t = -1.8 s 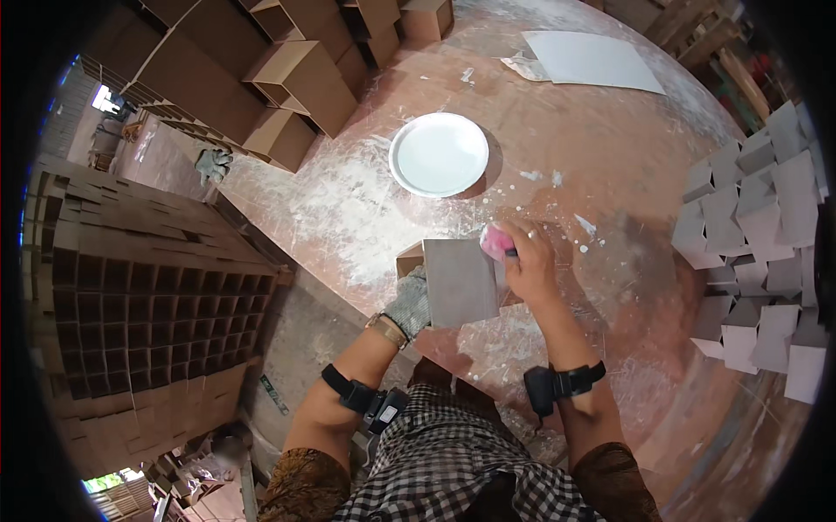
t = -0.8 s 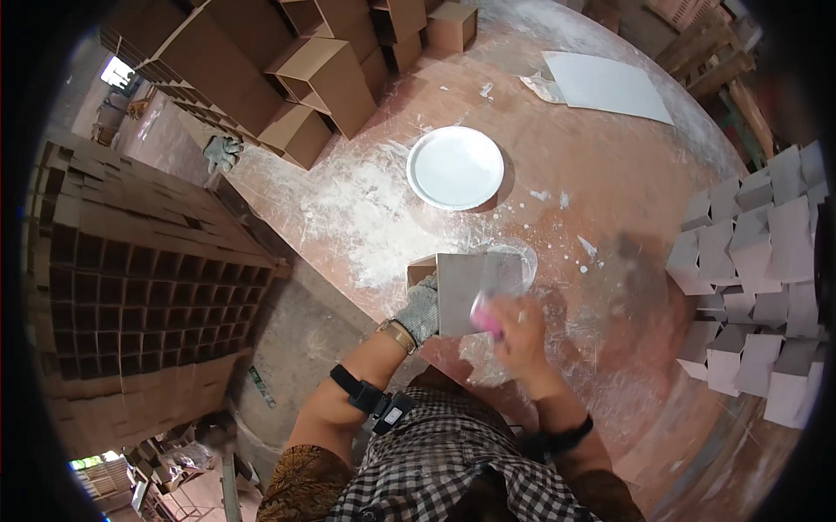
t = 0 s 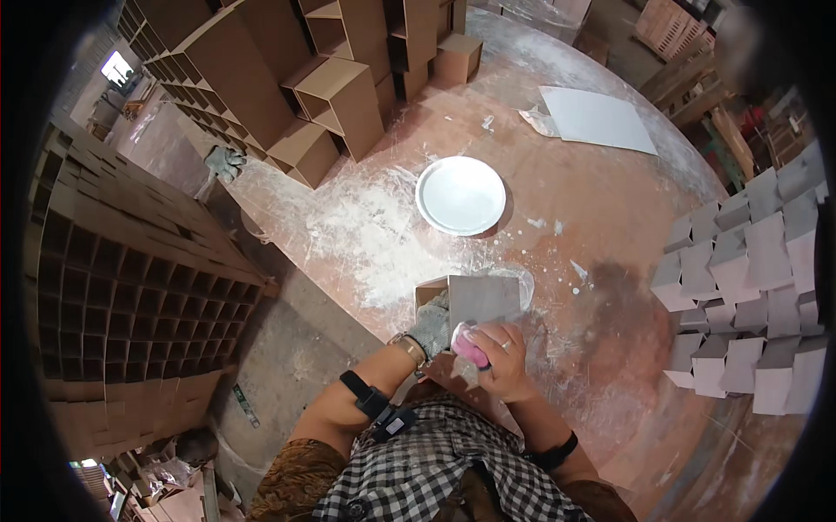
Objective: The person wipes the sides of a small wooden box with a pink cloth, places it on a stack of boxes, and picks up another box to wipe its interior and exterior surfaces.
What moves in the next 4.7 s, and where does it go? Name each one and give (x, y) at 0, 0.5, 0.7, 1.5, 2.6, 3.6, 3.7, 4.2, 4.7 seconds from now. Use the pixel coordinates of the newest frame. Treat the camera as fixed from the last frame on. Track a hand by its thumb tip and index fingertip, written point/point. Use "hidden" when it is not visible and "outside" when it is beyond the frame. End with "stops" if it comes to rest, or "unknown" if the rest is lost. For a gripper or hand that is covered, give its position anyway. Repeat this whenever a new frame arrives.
pink cloth applicator: (470, 346) (474, 315) (501, 257) (485, 282) (507, 272) (529, 305) (521, 270) (479, 372) (500, 261)
left hand: (464, 324)/(476, 307) (480, 323)/(484, 306) (485, 319)/(487, 300) (492, 314)/(491, 290) (472, 324)/(470, 299) (475, 320)/(476, 295) (477, 319)/(477, 295) (482, 321)/(481, 295) (502, 311)/(497, 297)
right hand: (489, 328)/(479, 307) (487, 324)/(477, 300) (500, 274)/(496, 252) (494, 297)/(484, 276) (510, 287)/(508, 265) (527, 309)/(532, 293) (520, 271)/(525, 256) (491, 375)/(481, 353) (516, 271)/(505, 250)

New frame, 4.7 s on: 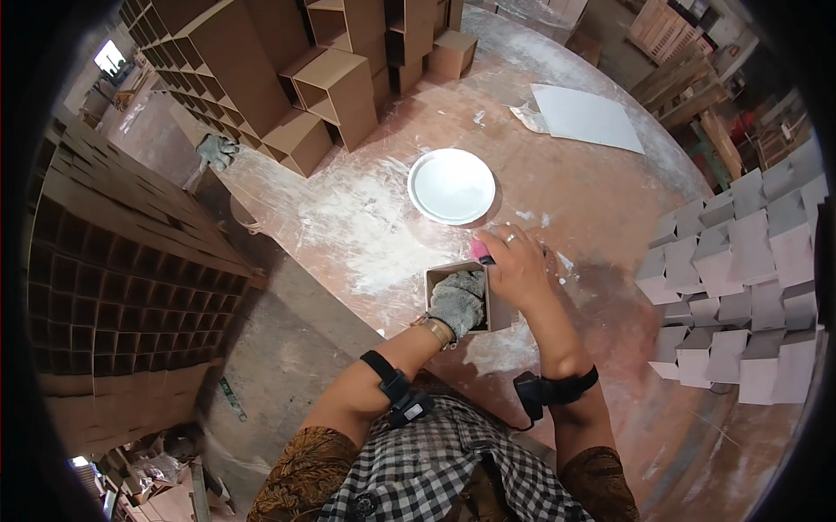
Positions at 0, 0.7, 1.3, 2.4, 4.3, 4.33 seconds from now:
small open wooden box: (468, 295) (497, 297) (495, 295) (481, 290) (488, 303) (486, 302)
pink cloth applicator: (481, 249) (533, 289) (550, 298) (544, 368) (501, 372) (507, 371)
left hand: (483, 300)/(479, 286) (495, 299)/(489, 288) (492, 298)/(486, 287) (500, 310)/(481, 293) (490, 313)/(497, 296) (489, 313)/(496, 295)
right hand: (497, 258)/(486, 238) (541, 294)/(538, 278) (547, 307)/(544, 291) (543, 370)/(552, 356) (512, 372)/(514, 355) (515, 371)/(518, 355)

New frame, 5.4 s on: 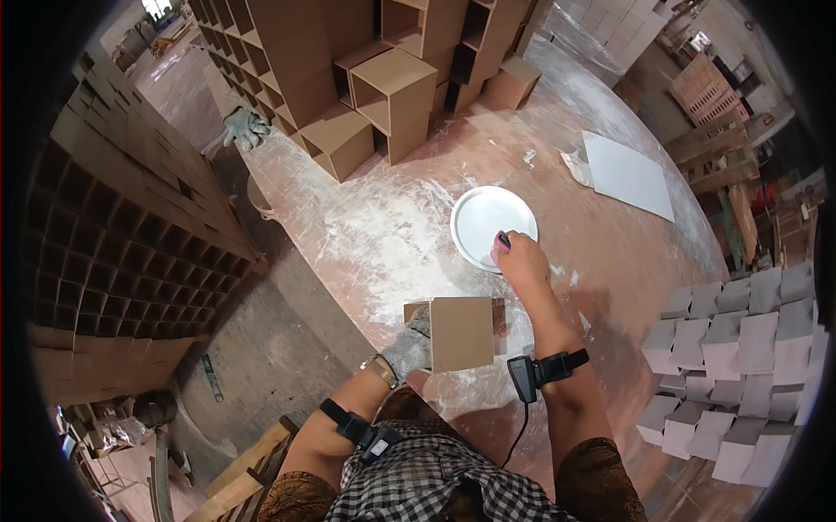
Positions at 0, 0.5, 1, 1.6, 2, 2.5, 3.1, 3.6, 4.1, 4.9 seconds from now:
pink cloth applicator: (500, 245) (510, 259) (486, 340) (502, 308) (488, 305) (469, 358) (484, 307) (478, 297) (466, 332) (487, 291)
right hand: (496, 248)/(508, 241) (508, 261)/(513, 248) (493, 342)/(495, 322) (503, 316)/(505, 301) (499, 324)/(492, 300) (487, 357)/(470, 341) (493, 317)/(482, 294) (488, 311)/(478, 289) (478, 339)/(467, 318) (491, 305)/(484, 282)

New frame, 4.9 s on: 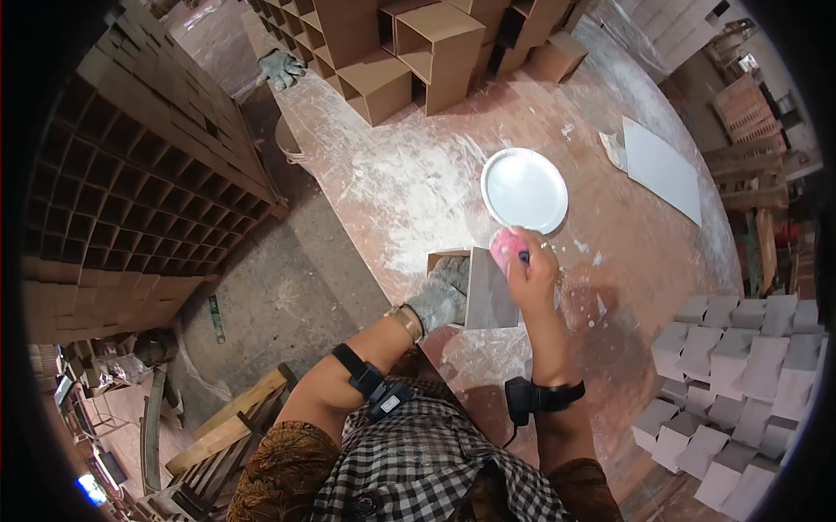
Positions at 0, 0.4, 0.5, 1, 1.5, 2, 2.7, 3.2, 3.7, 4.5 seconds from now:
pink cloth applicator: (508, 251) (503, 276) (502, 240) (498, 244) (490, 233) (504, 237) (507, 266) (529, 247) (507, 272) (465, 314)
left hand: (477, 304)/(479, 272) (474, 311)/(474, 269) (476, 308)/(477, 265) (479, 303)/(481, 273) (477, 297)/(488, 273) (471, 301)/(475, 280) (464, 306)/(462, 287) (468, 301)/(471, 274) (472, 306)/(475, 273) (463, 292)/(470, 267)
right hand: (510, 267)/(506, 241) (509, 280)/(503, 260) (508, 257)/(505, 236) (502, 252)/(500, 232) (490, 240)/(491, 222) (505, 250)/(502, 229) (507, 274)/(510, 255) (527, 252)/(534, 235) (513, 274)/(517, 257) (472, 318)/(472, 298)

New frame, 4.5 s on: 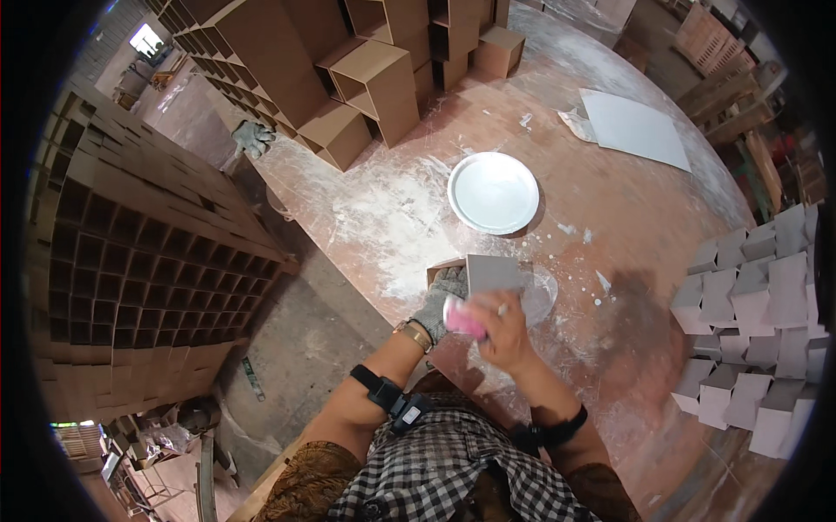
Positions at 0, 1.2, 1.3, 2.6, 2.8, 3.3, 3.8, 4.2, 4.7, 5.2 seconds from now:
small open wooden box: (479, 284) (436, 257) (434, 257) (496, 298) (496, 298) (497, 299) (500, 299) (486, 299) (495, 295) (495, 302)
pink cloth applicator: (465, 318) (541, 358) (541, 358) (541, 269) (522, 271) (547, 291) (443, 278) (496, 255) (484, 332) (475, 274)
left hand: (474, 302)/(476, 276) (439, 278)/(438, 243) (438, 278)/(437, 243) (496, 345)/(498, 330) (498, 345)/(497, 331) (503, 346)/(495, 335) (507, 349)/(511, 318) (506, 358)/(523, 333) (493, 372)/(512, 360) (489, 366)/(503, 355)
right hand: (474, 321)/(467, 302) (573, 340)/(559, 330) (572, 340)/(558, 331) (540, 276)/(548, 255) (530, 282)/(530, 256) (544, 280)/(558, 268) (447, 270)/(451, 260) (486, 243)/(491, 225) (483, 329)/(478, 317) (476, 278)/(475, 259)

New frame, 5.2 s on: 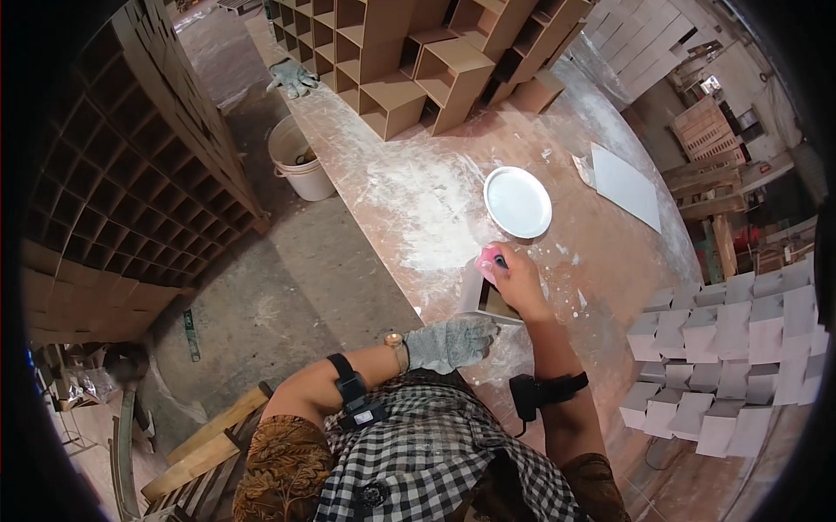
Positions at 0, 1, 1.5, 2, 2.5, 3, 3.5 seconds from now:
small open wooden box: (491, 294) (490, 283) (501, 315) (501, 328) (490, 324) (517, 318) (735, 308)
pink cloth applicator: (491, 262) (557, 405) (560, 401) (521, 373) (584, 372) (571, 428) (575, 440)
left hand: (476, 353)/(491, 343) (496, 309)/(494, 288) (518, 302)/(510, 295) (491, 331)/(495, 326) (499, 344)/(494, 314) (502, 322)/(516, 307) (707, 326)/(724, 317)
right hand: (491, 266)/(493, 249) (565, 392)/(566, 385) (568, 391)/(569, 383) (526, 383)/(528, 364) (591, 363)/(595, 357) (582, 419)/(585, 413) (584, 435)/(585, 433)

